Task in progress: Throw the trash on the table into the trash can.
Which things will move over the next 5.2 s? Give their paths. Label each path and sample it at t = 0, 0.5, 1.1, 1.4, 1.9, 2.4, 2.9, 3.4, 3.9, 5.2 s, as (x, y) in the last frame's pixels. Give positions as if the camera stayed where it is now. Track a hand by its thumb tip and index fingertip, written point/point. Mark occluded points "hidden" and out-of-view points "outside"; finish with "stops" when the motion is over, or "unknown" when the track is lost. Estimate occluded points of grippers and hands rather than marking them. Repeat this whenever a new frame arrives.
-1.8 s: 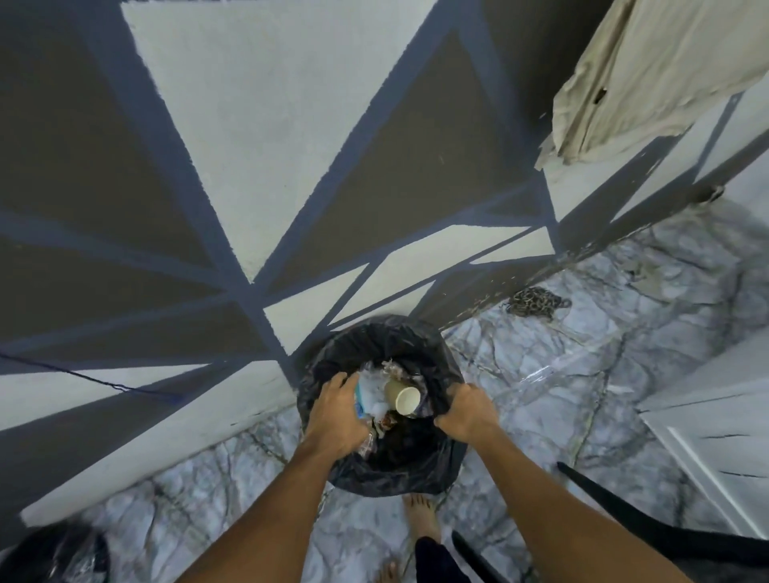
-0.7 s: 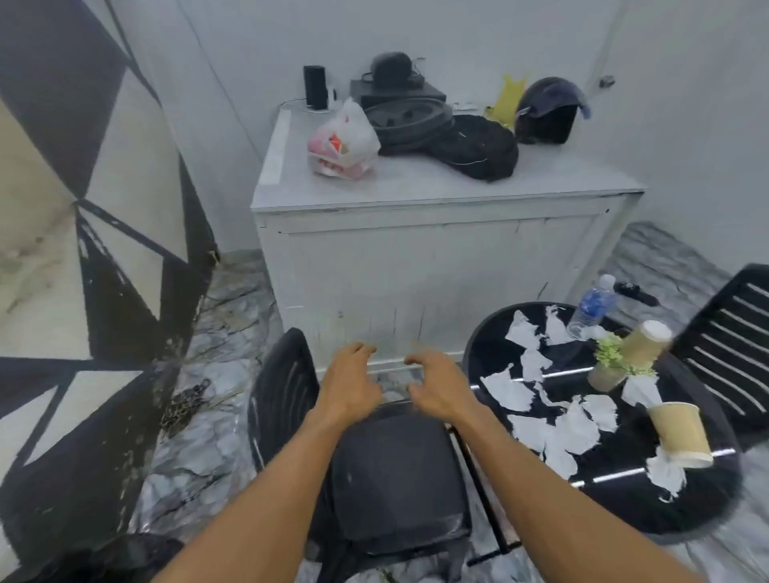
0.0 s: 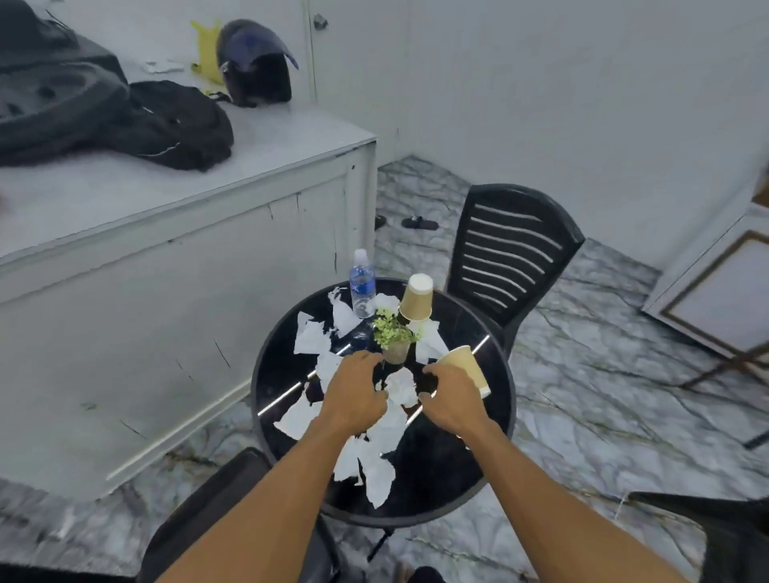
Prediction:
brown paper cup: (417, 297) (421, 296) (425, 291) (349, 244) outside hidden outside outside outside outside
brown paper cup: (466, 370) (459, 386) (465, 342) (400, 278) outside outside outside outside outside outside
left hand: (385, 391)/(382, 353) (430, 304)/(426, 279) (442, 276)/(429, 258) (372, 249)/(349, 222) outside unknown
right hand: (422, 397)/(423, 371) (446, 354)/(464, 325) (467, 307)/(480, 294) (399, 251)/(414, 233) outside unknown

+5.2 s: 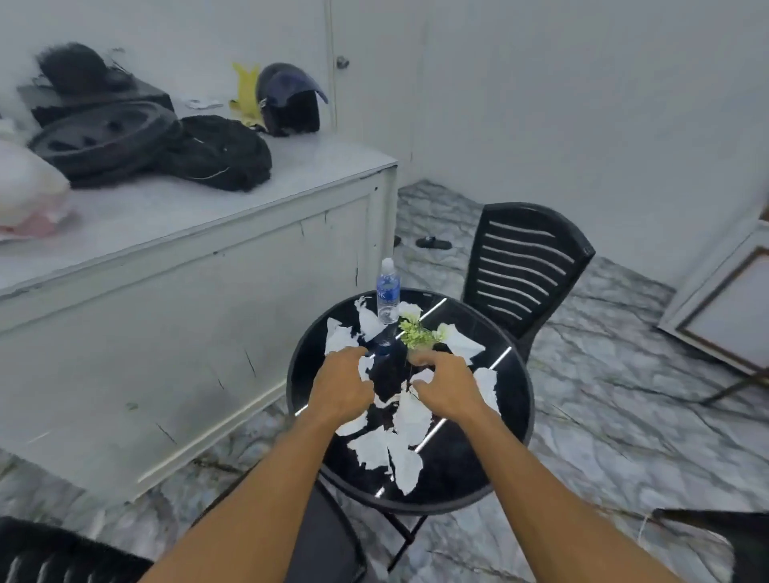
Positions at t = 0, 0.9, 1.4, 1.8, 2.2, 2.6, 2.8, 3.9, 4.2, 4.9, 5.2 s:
plastic bottle with blue label: (388, 291) (392, 297) (311, 321) outside outside outside outside hidden hidden hidden hidden
bunch of torn white tissues: (402, 433) (402, 433) (402, 433) (402, 433) (402, 433) (402, 433) (402, 433) (402, 433) (402, 433) (429, 406) (416, 381)
left hand: (368, 382)/(364, 348) (400, 277)/(395, 265) (310, 303)/(305, 292) outside unknown
right hand: (415, 385)/(413, 360) (422, 289)/(416, 282) (344, 310)/(334, 299) outside unknown

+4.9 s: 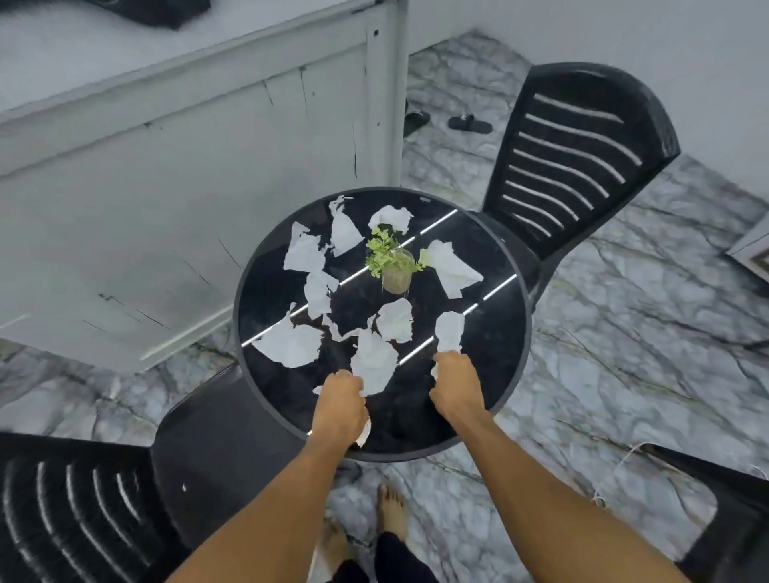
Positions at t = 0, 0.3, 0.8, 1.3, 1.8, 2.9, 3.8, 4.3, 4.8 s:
bunch of torn white tissues: (373, 361) (361, 339) (344, 349) (325, 354) (14, 468) outside outside outside outside
left hand: (356, 397)/(361, 403) (340, 348)/(337, 334) (320, 353)/(322, 331) (277, 374)/(282, 380) outside outside outside outside outside
right hand: (448, 390)/(439, 382) (388, 342)/(382, 339) (353, 345)/(342, 332) (340, 347)/(332, 345) outside outside outside outside outside

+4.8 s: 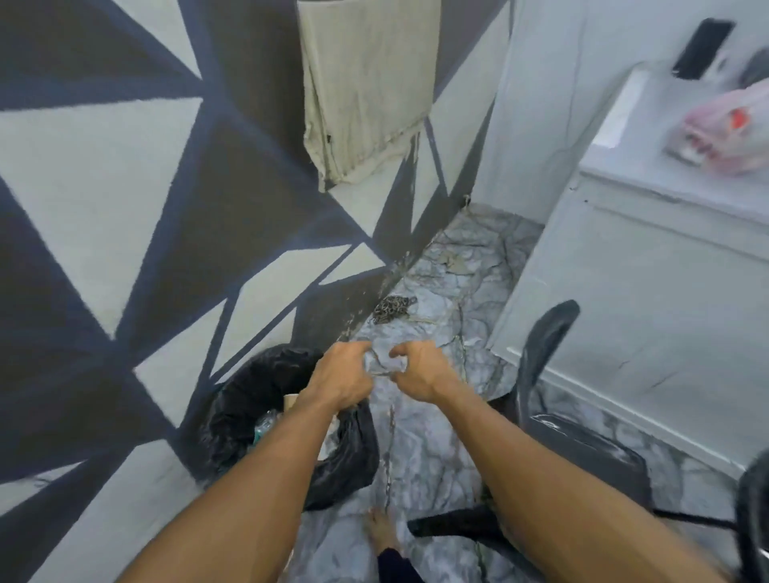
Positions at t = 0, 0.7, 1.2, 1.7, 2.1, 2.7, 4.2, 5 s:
bunch of torn white tissues: outside outside outside outside outside outside (397, 390) (307, 402)
left hand: (363, 377)/(373, 348) outside outside outside outside outside (368, 438)/(381, 421) (283, 413)/(284, 405)
right hand: (393, 372)/(392, 355) outside outside outside outside outside (443, 386)/(421, 371) (313, 391)/(309, 383)

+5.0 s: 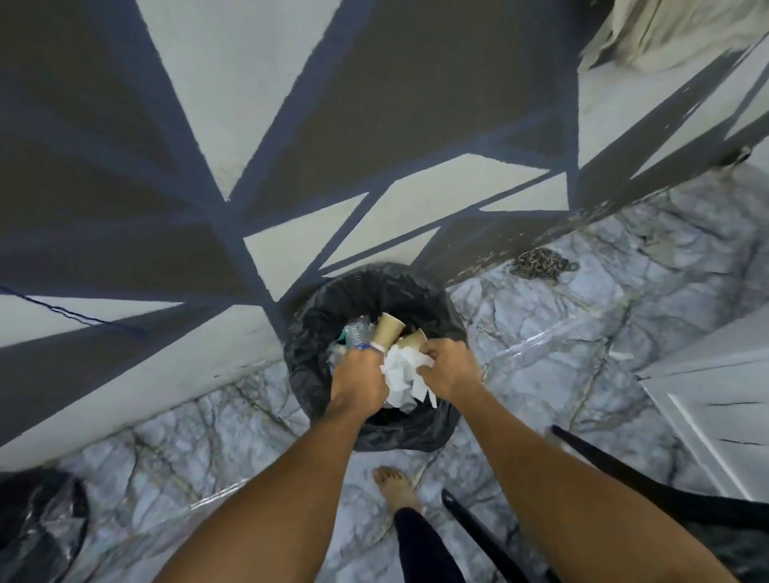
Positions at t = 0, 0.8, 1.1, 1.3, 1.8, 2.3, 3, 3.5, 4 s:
bunch of torn white tissues: (406, 373) (389, 392) stops
left hand: (376, 379)/(380, 365) (335, 399)/(334, 392) (182, 549)/(163, 513) outside unknown
right hand: (419, 369)/(419, 352) (364, 386)/(360, 373) (210, 516)/(201, 492) outside unknown

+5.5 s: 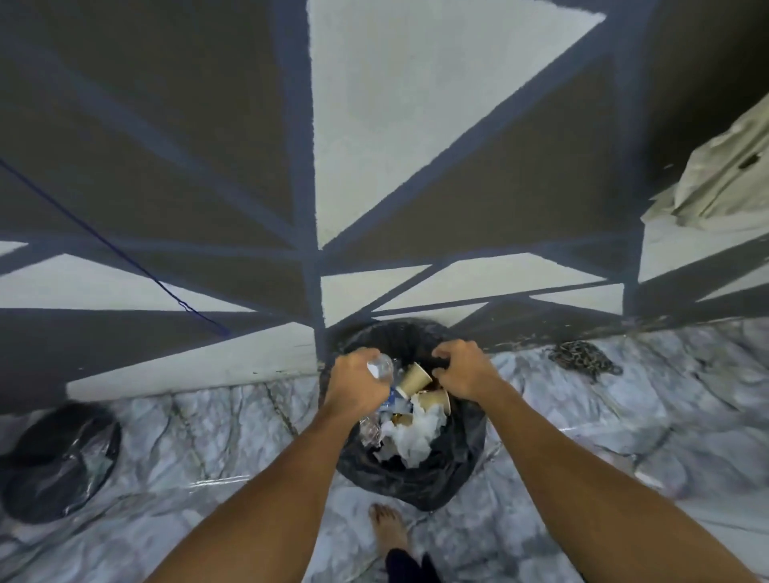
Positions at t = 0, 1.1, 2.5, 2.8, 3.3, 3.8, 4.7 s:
clear plastic bottle with white cap: (380, 368) hidden hidden hidden hidden hidden (396, 364)
brown paper cup: hidden hidden hidden hidden hidden outside (362, 384)
brown paper cup: hidden hidden hidden hidden hidden outside (403, 408)
left hand: (386, 380)/(380, 357) outside unknown
right hand: (438, 374)/(434, 358) outside unknown

